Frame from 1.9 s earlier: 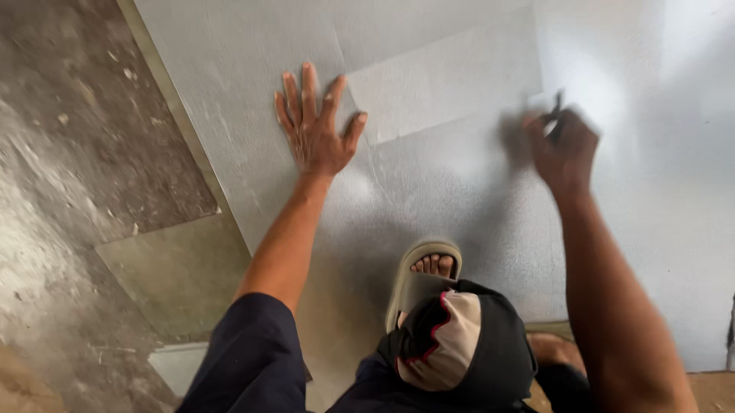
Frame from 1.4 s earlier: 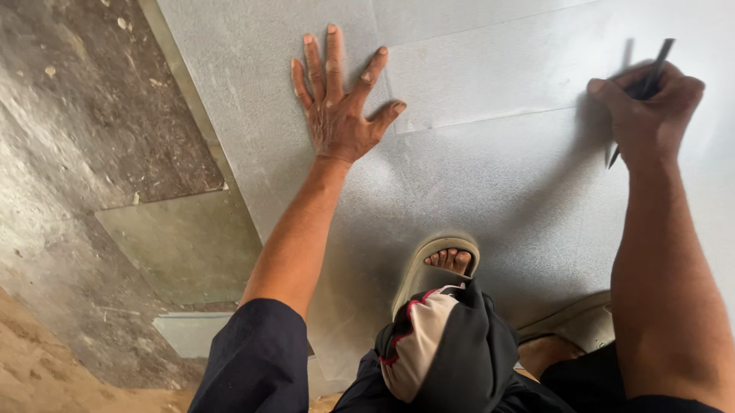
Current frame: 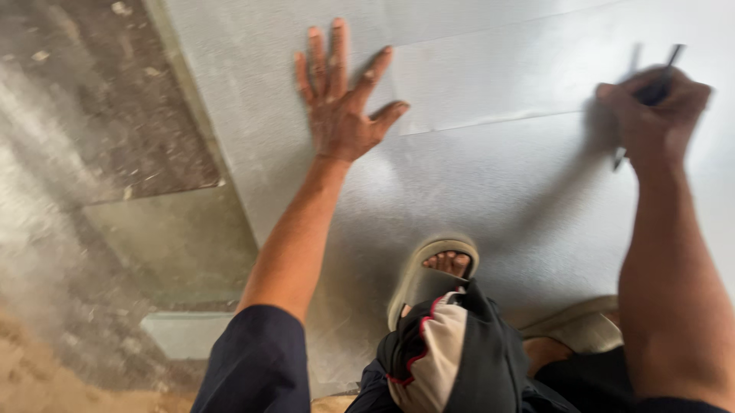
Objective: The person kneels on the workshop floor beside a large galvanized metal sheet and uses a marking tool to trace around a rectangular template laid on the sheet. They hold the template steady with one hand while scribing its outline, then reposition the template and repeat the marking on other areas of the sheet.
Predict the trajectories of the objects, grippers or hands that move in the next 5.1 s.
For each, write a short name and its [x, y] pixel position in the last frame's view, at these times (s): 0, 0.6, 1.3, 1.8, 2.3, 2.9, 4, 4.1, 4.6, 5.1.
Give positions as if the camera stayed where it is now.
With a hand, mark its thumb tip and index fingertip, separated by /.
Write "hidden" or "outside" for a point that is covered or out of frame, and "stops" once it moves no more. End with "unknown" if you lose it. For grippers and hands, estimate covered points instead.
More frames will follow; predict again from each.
dark pointed metal scriber: [650, 101] [651, 102] [650, 100] [650, 103] [628, 75] [724, 45] [519, 20] [618, 3] [691, 56] [667, 39]
left hand: [409, 107]/[392, 51] [410, 108]/[397, 57] [407, 107]/[396, 52] [410, 107]/[397, 58] [392, 90]/[408, 74] [502, 127]/[531, 51] [490, 125]/[510, 74] [499, 121]/[528, 63] [507, 110]/[540, 49] [504, 109]/[533, 55]
right hand: [610, 93]/[621, 99] [607, 82]/[623, 93] [606, 83]/[624, 93] [610, 90]/[621, 98] [589, 73]/[609, 81] [639, 28]/[623, 59] [482, 24]/[475, 20] [587, 10]/[589, 28] [702, 26]/[651, 65] [653, 16]/[636, 62]

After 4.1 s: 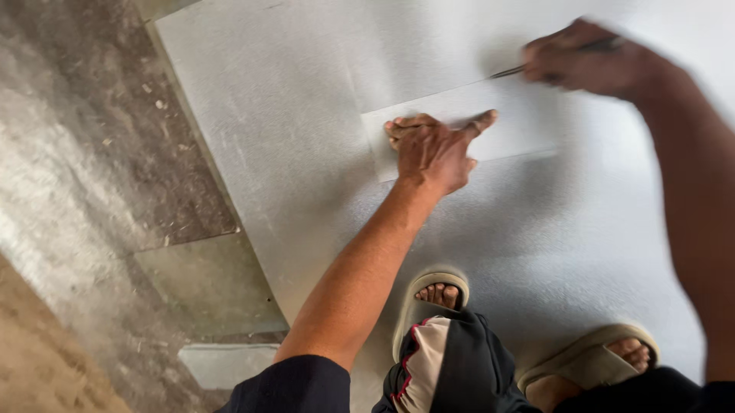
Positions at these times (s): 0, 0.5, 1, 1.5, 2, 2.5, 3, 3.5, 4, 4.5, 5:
small rectangular metal template: [471, 124] [465, 113] [462, 120] [463, 106] [451, 37] [441, 43] [445, 47] [460, 42] stops
dark pointed metal scriber: [557, 60] [617, 103] [598, 89] [630, 207] [585, 234] [597, 177] [586, 22] [605, 41] [619, 40] stops
left hand: [469, 165]/[488, 114] [476, 155]/[497, 102] [473, 154]/[492, 107] [470, 138]/[490, 99] [444, 78]/[438, 28] [367, 66]/[340, 31] [369, 82]/[357, 40] [372, 84]/[350, 36] [373, 87]/[359, 44] stops
right hand: [530, 68]/[538, 81] [618, 80]/[586, 113] [582, 71]/[576, 109] [621, 195]/[605, 195] [548, 214]/[563, 227] [562, 165]/[576, 176] [550, 9]/[569, 19] [572, 35]/[586, 36] [586, 31]/[606, 31] stops

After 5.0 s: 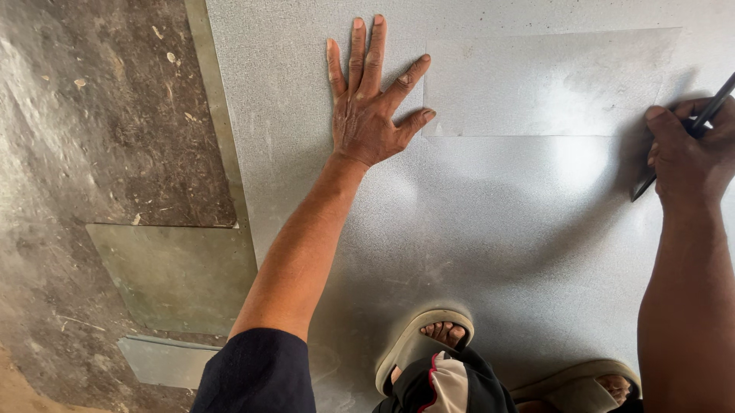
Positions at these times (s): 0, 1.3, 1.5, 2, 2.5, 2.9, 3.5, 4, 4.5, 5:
small rectangular metal template: [543, 86] [530, 87] [539, 85] [539, 81] [551, 75] [561, 83] [528, 84] [521, 88] [552, 78] [548, 80]
dark pointed metal scriber: [689, 133] [686, 130] [687, 123] [677, 131] [675, 94] [674, 106] [592, 6] [491, 24] outside [733, 73]
left hand: [435, 114]/[431, 61] [435, 114]/[436, 61] [433, 109]/[429, 65] [434, 106]/[434, 70] [465, 70]/[463, 37] [539, 144]/[580, 63] [530, 145]/[565, 72] [525, 146]/[537, 90] [550, 133]/[577, 68] [546, 127]/[574, 69]
right hand: [654, 114]/[677, 122] [656, 111]/[668, 119] [648, 109]/[663, 117] [645, 105]/[660, 116] [624, 90]/[645, 104] [637, 99]/[657, 106] outside/[575, 11] [473, 15]/[482, 29] outside [728, 53]/[707, 96]

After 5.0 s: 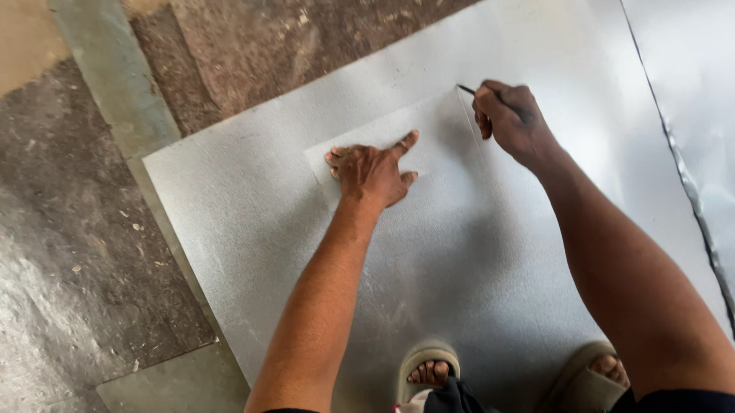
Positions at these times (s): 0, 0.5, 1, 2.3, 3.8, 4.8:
small rectangular metal template: [390, 149] [393, 152] [520, 277] [593, 320] stops
dark pointed metal scriber: [494, 103] [671, 219] hidden outside outside outside
large flat galvanized metal sheet: [442, 258] [442, 258] [442, 258] [442, 258] [442, 258] [486, 361]
left hand: [413, 176]/[411, 133] [413, 178]/[414, 130] [531, 304]/[544, 273] [475, 357]/[488, 325] outside outside
right hand: [484, 94]/[488, 122] [659, 222]/[651, 218] outside outside outside outside

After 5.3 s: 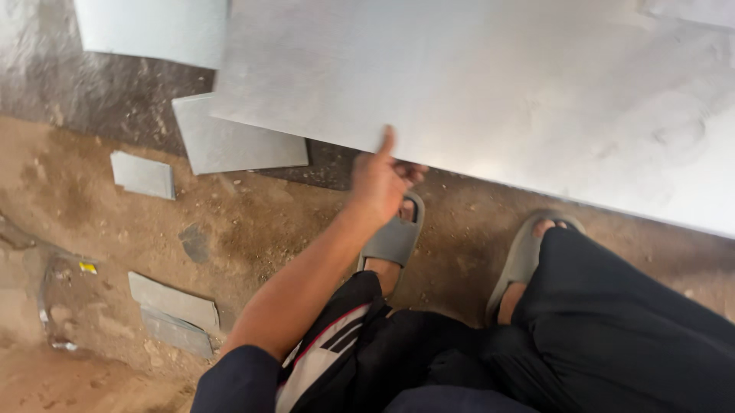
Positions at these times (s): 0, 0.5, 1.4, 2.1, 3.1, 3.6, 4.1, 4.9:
small rectangular metal template: [695, 9] [695, 9] [695, 9] [695, 9] outside [481, 110] [455, 101] [459, 114]
dark pointed metal scriber: hidden hidden hidden hidden [661, 313] hidden hidden [538, 161]
large flat galvanized metal sheet: [482, 80] [437, 70] outside [391, 50] stops
left hand: [391, 130]/[411, 148] [342, 111]/[337, 113] [214, 99]/[197, 92] [350, 75]/[347, 61] [468, 51]/outside [465, 134]/[482, 99] [384, 117]/[378, 70] [378, 133]/[381, 106]

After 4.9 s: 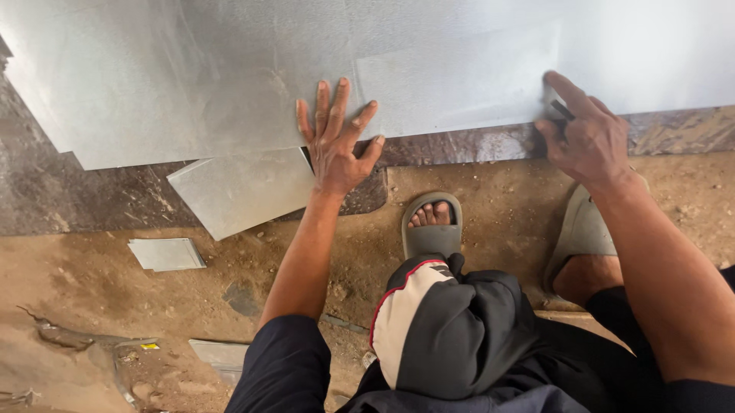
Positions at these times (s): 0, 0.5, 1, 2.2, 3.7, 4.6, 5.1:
small rectangular metal template: [459, 83] [453, 86] [455, 84] [453, 88] [459, 80] [461, 77] [476, 69]
dark pointed metal scriber: [568, 115] [561, 114] [563, 116] [563, 120] [581, 88] [390, 58] [620, 59]
left hand: [382, 136]/[378, 108] [379, 134]/[376, 113] [379, 134]/[375, 115] [378, 135]/[372, 115] [465, 146]/[477, 87] [447, 129]/[472, 99] [459, 135]/[475, 90]
right hand: [538, 119]/[553, 92] [539, 118]/[554, 82] [537, 118]/[554, 88] [539, 119]/[553, 112] [533, 71]/[542, 110] [382, 58]/[400, 71] [604, 52]/[587, 84]

